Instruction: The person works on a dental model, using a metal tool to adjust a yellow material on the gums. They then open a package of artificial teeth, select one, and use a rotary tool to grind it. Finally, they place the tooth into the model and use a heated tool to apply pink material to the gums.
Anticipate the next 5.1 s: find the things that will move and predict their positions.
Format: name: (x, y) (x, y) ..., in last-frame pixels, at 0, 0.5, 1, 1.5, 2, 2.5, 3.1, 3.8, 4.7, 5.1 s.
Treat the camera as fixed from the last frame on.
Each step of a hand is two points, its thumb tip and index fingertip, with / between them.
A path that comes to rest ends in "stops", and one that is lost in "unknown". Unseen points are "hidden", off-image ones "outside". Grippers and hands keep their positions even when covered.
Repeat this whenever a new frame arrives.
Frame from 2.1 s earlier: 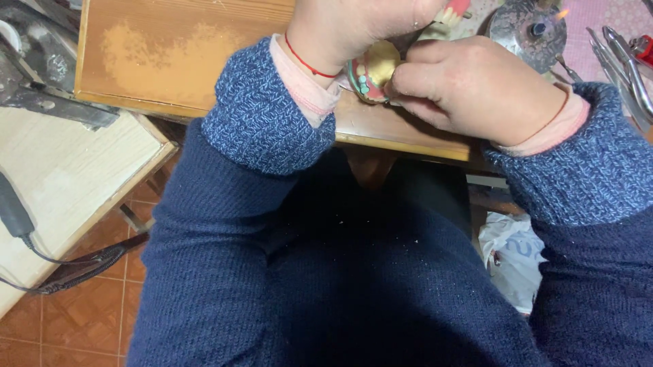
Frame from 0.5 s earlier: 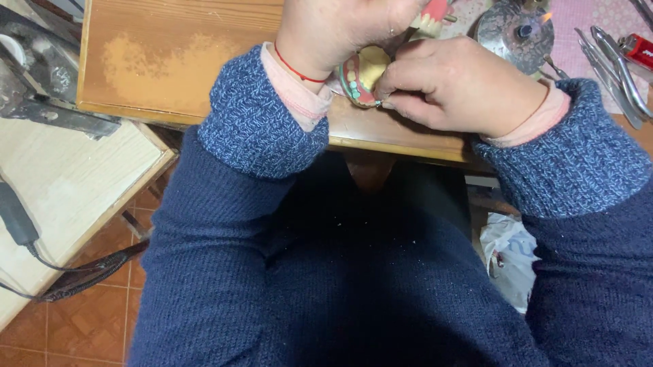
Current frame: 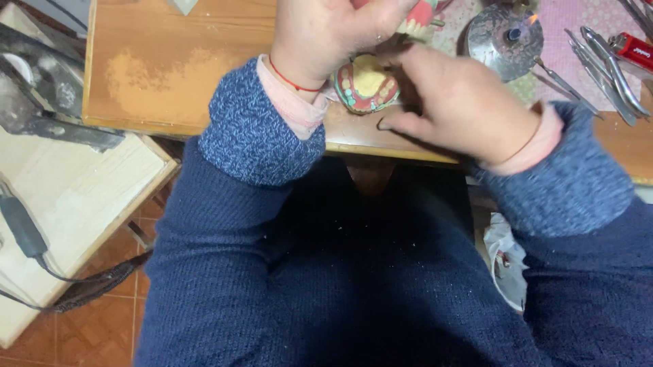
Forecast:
dental model on metal articulator: (367, 77) (396, 63) (410, 64) (411, 63) (413, 58) (412, 59) (409, 59) (402, 62) (390, 65) (382, 68)
left hand: outside/(395, 7) (412, 28)/outside (415, 47)/outside (416, 112)/outside (420, 107)/outside (421, 106)/outside (419, 107)/outside (410, 121)/(398, 3) (395, 108)/(407, 26) (374, 104)/(396, 53)
right hand: (387, 125)/(381, 71) (393, 125)/(409, 83) (410, 121)/(410, 77) (423, 124)/(418, 70) (414, 126)/(442, 83) (414, 123)/(439, 83) (411, 126)/(435, 85) (393, 144)/(450, 75) (386, 121)/(426, 64) (383, 112)/(414, 65)

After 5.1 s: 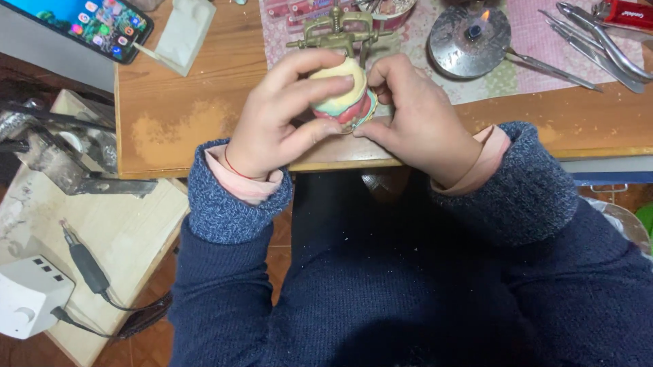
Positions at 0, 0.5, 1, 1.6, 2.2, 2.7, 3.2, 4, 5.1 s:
dental model on metal articulator: (342, 94) (338, 98) (325, 106) (311, 111) (308, 112) (306, 112) (305, 112) (305, 113) (343, 103)
left hand: (339, 129)/(344, 82) (313, 28)/(320, 24) unknown
right hand: (357, 129)/(374, 82) (351, 129)/(367, 82) (353, 128)/(345, 98) (336, 130)/(329, 117) (331, 132)/(327, 119) (332, 130)/(325, 114) (332, 130)/(330, 116) (335, 126)/(330, 118) (349, 141)/(364, 97)

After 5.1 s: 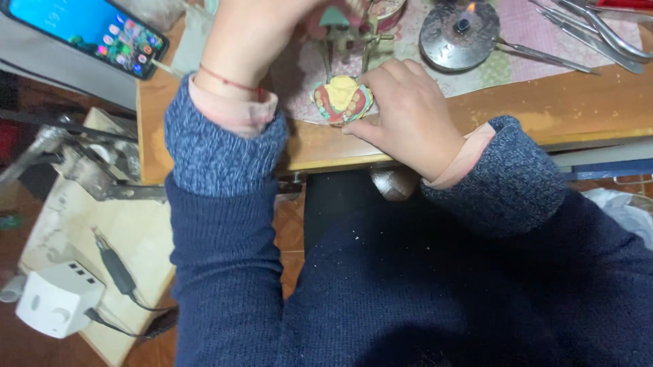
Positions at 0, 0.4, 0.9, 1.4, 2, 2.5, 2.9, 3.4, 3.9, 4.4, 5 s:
dental model on metal articulator: (343, 90) (342, 77) (350, 80) (339, 86) (324, 79) (323, 81) (324, 84) (329, 83) (336, 95) stops
left hand: outside (340, 77)/(326, 26) (369, 140)/(327, 21) (369, 124)/(308, 32) (352, 110)/(286, 34) (349, 114)/(287, 39) (353, 115)/(289, 48) (356, 134)/(286, 57) (358, 134)/(304, 50) (359, 134)/(302, 55) (357, 139)/(303, 57)
right hand: (352, 130)/(365, 83) (353, 132)/(377, 85) (361, 129)/(378, 85) (357, 141)/(367, 90) (356, 113)/(347, 77) (356, 113)/(346, 78) (354, 120)/(351, 78) (354, 124)/(367, 80) (348, 149)/(378, 82) (346, 153)/(375, 84) (347, 155)/(376, 85)

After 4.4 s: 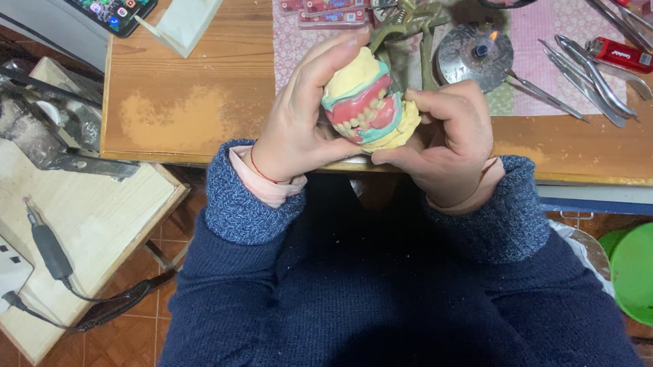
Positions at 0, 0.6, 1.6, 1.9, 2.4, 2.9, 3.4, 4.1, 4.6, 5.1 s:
dental model on metal articulator: (368, 101) (368, 102) (359, 105) (355, 103) (351, 103) (350, 100) (349, 99) (353, 95) (358, 89) (223, 73)
left hand: (383, 141)/(351, 51) (380, 146)/(350, 53) (371, 158)/(327, 58) (373, 157)/(326, 56) (369, 146)/(316, 48) (355, 145)/(306, 45) (351, 138)/(306, 47) (348, 150)/(320, 48) (355, 148)/(333, 46) (282, 125)/(187, 46)
right hand: (366, 159)/(412, 94) (367, 161)/(412, 95) (397, 151)/(391, 115) (395, 142)/(388, 115) (389, 134)/(363, 108) (389, 131)/(355, 100) (388, 131)/(355, 101) (384, 138)/(380, 96) (383, 138)/(391, 89) (328, 175)/(321, 118)

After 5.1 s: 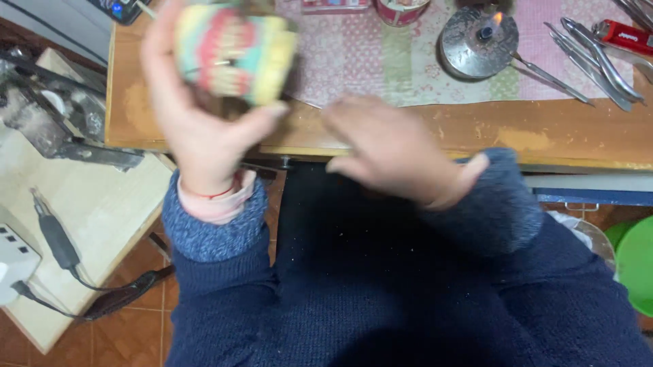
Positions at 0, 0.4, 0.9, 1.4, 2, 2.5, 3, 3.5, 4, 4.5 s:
dental model on metal articulator: (235, 53) (223, 59) (343, 112) (331, 130) (362, 87) (383, 85) (380, 89) (381, 90) (384, 87) (386, 87)
thin metal wax spatula: (551, 79) (551, 79) (551, 79) (530, 93) (589, 96) (594, 61) (617, 12) (611, 17) (588, 46) (581, 50)
left hand: (293, 111)/(198, 22) (283, 110)/(170, 28) (356, 155)/(298, 72) (344, 167)/(288, 98) (383, 138)/(324, 45) (398, 131)/(354, 42) (397, 131)/(350, 45) (400, 132)/(352, 45) stops
right hand: (336, 165)/(332, 106) (324, 174)/(335, 90) (601, 190)/(615, 185) (554, 127)/(556, 124) (561, 84)/(571, 68) (628, 52)/(584, 43) (646, 9)/(611, 9) (642, 17)/(606, 16) (636, 35)/(593, 47) (624, 46)/(585, 57)

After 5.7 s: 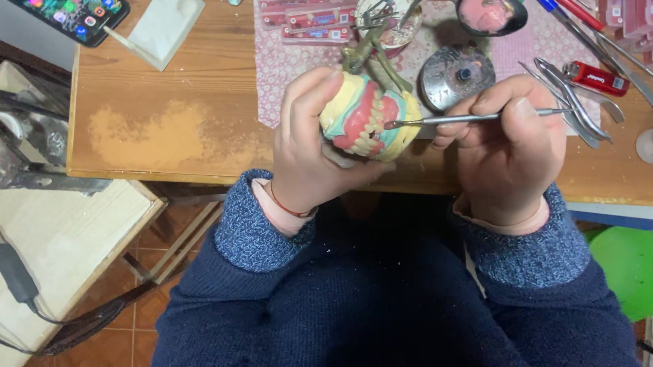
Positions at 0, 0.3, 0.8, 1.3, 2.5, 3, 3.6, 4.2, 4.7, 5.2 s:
thin metal wax spatula: (477, 118) (473, 125) (473, 126) (476, 126) (570, 41) (568, 44) (565, 49) (565, 58) (580, 51) (575, 45)
right hand: (526, 103)/(489, 121) (513, 115)/(482, 127) (515, 119)/(484, 125) (521, 119)/(491, 126) (600, 38)/(570, 38) (603, 39)/(567, 43) (630, 34)/(576, 50) (612, 53)/(567, 60) (629, 51)/(574, 52) (608, 48)/(574, 43)

